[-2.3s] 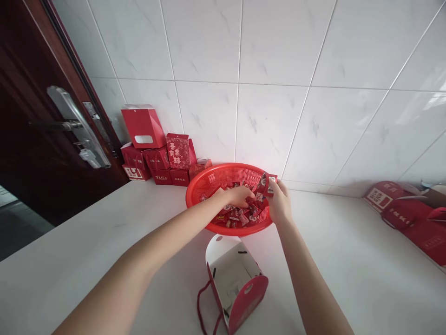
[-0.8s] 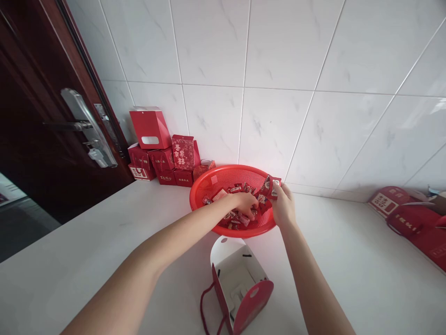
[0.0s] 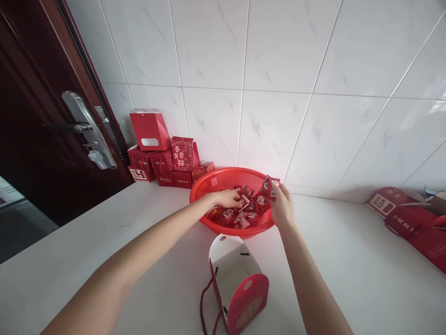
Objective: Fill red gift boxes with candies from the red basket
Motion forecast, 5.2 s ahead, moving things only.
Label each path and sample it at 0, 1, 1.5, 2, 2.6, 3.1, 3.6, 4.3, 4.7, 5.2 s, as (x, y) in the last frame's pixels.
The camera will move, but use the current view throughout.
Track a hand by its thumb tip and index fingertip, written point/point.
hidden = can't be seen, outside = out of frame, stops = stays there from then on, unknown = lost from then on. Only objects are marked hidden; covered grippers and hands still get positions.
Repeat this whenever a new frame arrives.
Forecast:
red gift box with rope handles: (238, 284) (238, 284) (238, 284) (238, 284) (238, 284) (238, 284) (238, 284) (238, 284) (241, 289) (238, 298)
bunch of red candy packets: (269, 190) (263, 192) (263, 192) (263, 192) (262, 193) (266, 190) (263, 210) (264, 226) (251, 275) (272, 291)
small red wrapped candy: hidden hidden hidden (244, 198) (236, 194) (230, 196) (225, 215) (227, 236) (220, 256) (221, 282)
left hand: (242, 208)/(236, 209) (247, 197)/(256, 189) (236, 218)/(248, 219) (242, 204)/(246, 204) (241, 203)/(249, 187) (245, 205)/(242, 198) (257, 228)/(242, 214) (235, 252)/(245, 241) (226, 271)/(234, 272) (218, 285)/(219, 290)
right hand: (271, 180)/(270, 186) (265, 181)/(262, 186) (265, 181)/(264, 188) (266, 181)/(265, 189) (266, 182)/(265, 187) (271, 177)/(270, 182) (269, 192)/(263, 195) (262, 214)/(256, 220) (238, 266)/(237, 277) (253, 275)/(268, 291)

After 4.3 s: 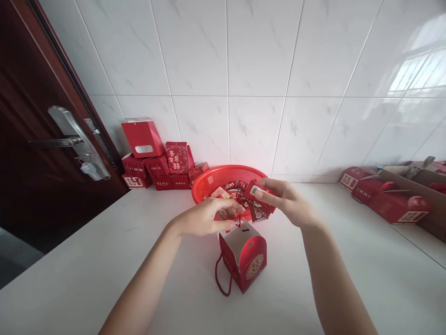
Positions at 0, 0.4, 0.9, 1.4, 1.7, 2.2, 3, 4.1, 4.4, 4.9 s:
red gift box with rope handles: (243, 256) (245, 258) (244, 266) (243, 277) (239, 276) (240, 267) (242, 254) (242, 250) stops
bunch of red candy packets: (258, 200) (251, 234) (266, 243) (266, 264) (267, 262) (252, 231) (240, 228) (243, 231) (241, 234) (238, 247)
small red wrapped candy: (231, 214) (227, 230) (231, 248) (230, 258) (246, 250) (246, 250) (246, 250) (246, 250) (246, 250) hidden
left hand: (238, 226)/(245, 219) (233, 244)/(239, 243) (227, 256)/(229, 259) (224, 262)/(230, 272) (221, 271)/(232, 265) unknown
right hand: (255, 190)/(251, 198) (242, 228)/(243, 239) (254, 236)/(266, 246) (255, 265)/(257, 268) (254, 261)/(261, 263) (244, 224)/(259, 231) (235, 225)/(244, 231) (246, 233)/(237, 236) (250, 230)/(244, 228) (250, 241)/(236, 242)

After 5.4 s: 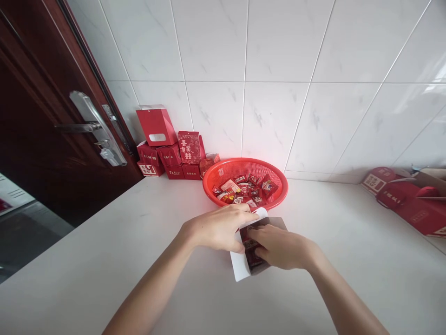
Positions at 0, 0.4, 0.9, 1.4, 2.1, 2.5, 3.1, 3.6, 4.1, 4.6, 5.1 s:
red gift box with rope handles: (256, 248) (256, 245) (255, 242) (253, 243) (253, 247) (250, 249) (249, 252) (250, 256) (248, 253) stops
left hand: (241, 251)/(255, 235) (241, 250)/(260, 223) (241, 248)/(258, 218) (241, 248)/(255, 222) (242, 258)/(246, 227) (242, 247)/(230, 237) (238, 246)/(234, 238) (247, 242)/(238, 243) (245, 238)/(236, 242) (242, 240)/(252, 233) (241, 240)/(240, 234)
right hand: (261, 248)/(252, 251) (257, 249)/(258, 258) (260, 248)/(256, 253) (268, 239)/(255, 238) (283, 261)/(276, 261) (279, 256)/(285, 252) (266, 264)/(273, 259) (266, 257)/(266, 252) (273, 247)/(262, 234) (264, 240)/(256, 235) (260, 243)/(258, 232)

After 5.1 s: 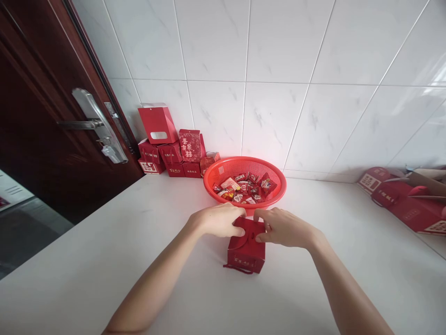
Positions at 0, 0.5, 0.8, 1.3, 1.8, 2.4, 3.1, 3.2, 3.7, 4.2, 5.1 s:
red gift box with rope handles: (247, 247) (249, 247) (248, 247) (249, 247) (250, 251) (249, 249) (250, 246) (249, 246) (258, 254) (260, 260) (263, 260)
left hand: (240, 235)/(240, 229) (243, 232)/(247, 230) (240, 231)/(255, 228) (241, 243)/(247, 236) (244, 239)/(247, 238) (241, 238)/(243, 238) (238, 245)/(233, 239) (239, 245)/(235, 237) (245, 235)/(259, 222) (266, 253)/(265, 236) (271, 261)/(277, 225)
right hand: (258, 238)/(257, 228) (261, 238)/(260, 229) (264, 237)/(261, 228) (258, 245)/(258, 245) (262, 240)/(261, 242) (261, 240)/(257, 243) (264, 230)/(260, 227) (264, 232)/(262, 230) (272, 245)/(280, 247) (272, 230)/(283, 242) (273, 241)/(267, 237)

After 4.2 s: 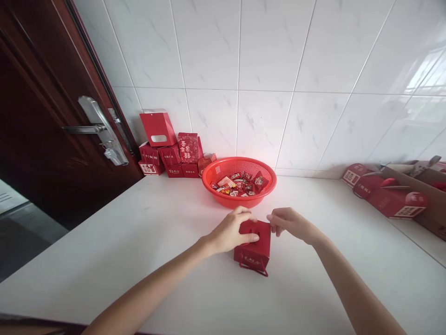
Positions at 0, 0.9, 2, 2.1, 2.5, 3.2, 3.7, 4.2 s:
red gift box with rope handles: (254, 245) (256, 246) (261, 242) (263, 235) (267, 218) (274, 212) (274, 220) (274, 220)
left hand: (258, 239)/(258, 225) (262, 243)/(268, 215) (239, 216)/(236, 224) (241, 204)/(243, 211) (279, 196)/(283, 202) (275, 225)/(265, 198) (270, 219)/(268, 212) (272, 218)/(268, 213)
right hand: (263, 218)/(273, 229) (265, 229)/(260, 227) (282, 206)/(284, 211) (280, 204)/(281, 208) (265, 196)/(267, 194) (273, 190)/(273, 185) (276, 206)/(270, 197) (281, 196)/(277, 201)

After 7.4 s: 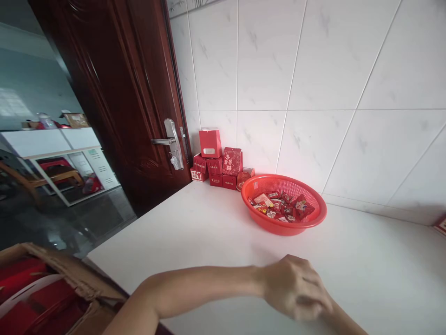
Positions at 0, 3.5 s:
left hand: (321, 309)/(326, 316) (222, 150)/(207, 144)
right hand: (278, 268)/(284, 276) (275, 280)/(277, 283)

